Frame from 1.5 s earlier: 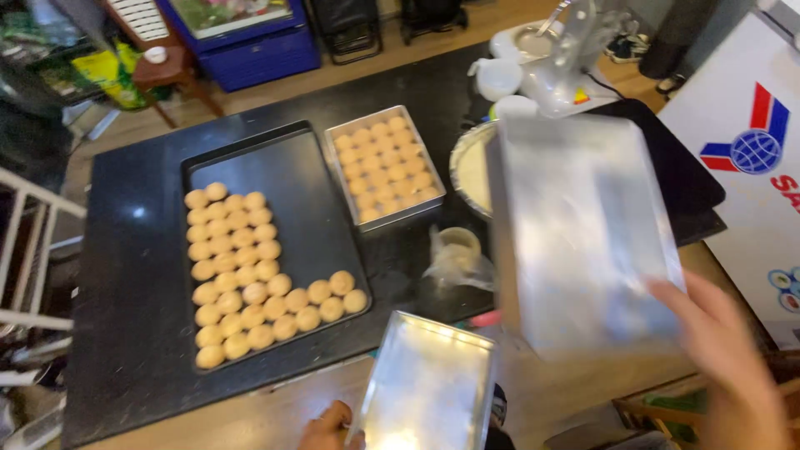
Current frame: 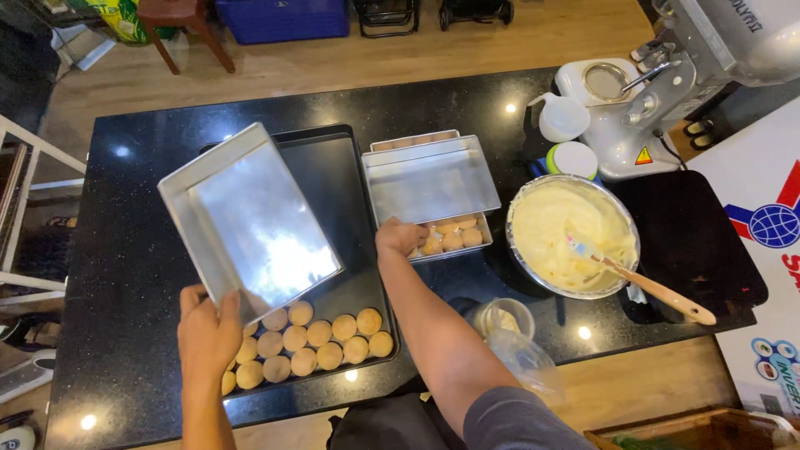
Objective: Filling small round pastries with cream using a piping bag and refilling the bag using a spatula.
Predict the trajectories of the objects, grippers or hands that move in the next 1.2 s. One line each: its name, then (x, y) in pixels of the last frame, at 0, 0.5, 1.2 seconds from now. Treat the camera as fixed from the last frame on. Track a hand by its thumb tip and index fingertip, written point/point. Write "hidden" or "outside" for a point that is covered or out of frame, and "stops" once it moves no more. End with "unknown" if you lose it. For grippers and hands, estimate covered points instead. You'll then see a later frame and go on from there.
empty rectangular metal baking pan: (430, 183) (436, 182) (404, 190)
empty rectangular metal baking pan: (251, 222) (109, 279) (122, 347)
left hand: (233, 294)/(226, 299) (91, 341)/(75, 355) (284, 337)/(256, 304)
right hand: (398, 221)/(424, 231) (399, 225)/(421, 243) (561, 359)/(558, 354)

